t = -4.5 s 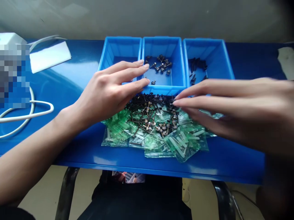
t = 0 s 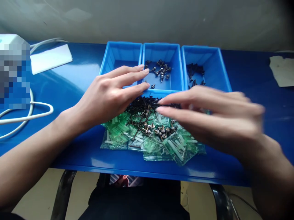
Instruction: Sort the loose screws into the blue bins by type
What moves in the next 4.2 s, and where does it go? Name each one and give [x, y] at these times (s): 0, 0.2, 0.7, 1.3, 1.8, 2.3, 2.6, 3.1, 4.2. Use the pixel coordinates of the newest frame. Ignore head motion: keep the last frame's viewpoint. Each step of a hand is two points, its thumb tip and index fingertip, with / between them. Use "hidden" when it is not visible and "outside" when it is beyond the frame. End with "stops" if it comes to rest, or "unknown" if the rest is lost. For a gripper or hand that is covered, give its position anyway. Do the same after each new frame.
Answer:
right hand: [178, 113]/[165, 109] [159, 118]/[152, 116] [177, 110]/[170, 103] [172, 114]/[156, 112] [171, 111]/[165, 111] [185, 105]/[173, 99] [165, 114]/[157, 112] [190, 100]/[181, 86] [170, 113]/[161, 108]

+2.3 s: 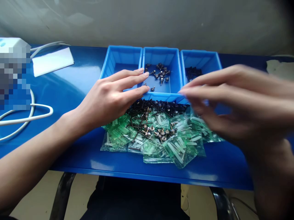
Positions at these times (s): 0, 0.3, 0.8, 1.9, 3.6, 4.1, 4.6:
right hand: [184, 108]/[172, 102] [165, 116]/[157, 114] [189, 103]/[180, 90] [169, 115]/[161, 111] [190, 105]/[182, 86] [166, 114]/[157, 111] [182, 113]/[172, 106]

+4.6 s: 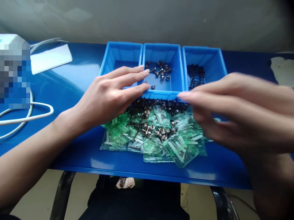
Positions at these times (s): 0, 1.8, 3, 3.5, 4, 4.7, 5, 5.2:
left hand: [139, 94]/[150, 88] [138, 94]/[149, 88] [147, 110]/[154, 108] [149, 108]/[147, 109] [153, 78]/[156, 75] [149, 98]/[154, 85] [143, 98]/[150, 89] [144, 100]/[151, 92]

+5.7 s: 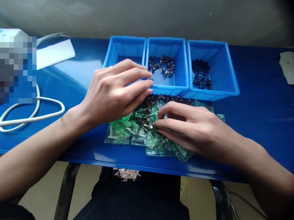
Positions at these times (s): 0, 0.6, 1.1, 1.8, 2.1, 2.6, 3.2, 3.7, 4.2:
silver wide-head screw: hidden hidden [156, 127] [173, 81] hidden hidden hidden hidden hidden
right hand: [162, 128]/[159, 127] [163, 124]/[158, 125] [162, 125]/[159, 125] [180, 89]/[179, 78] [152, 124]/[145, 126] [165, 111]/[155, 108] [174, 100]/[168, 91] [154, 127]/[142, 122] [168, 118]/[158, 112]

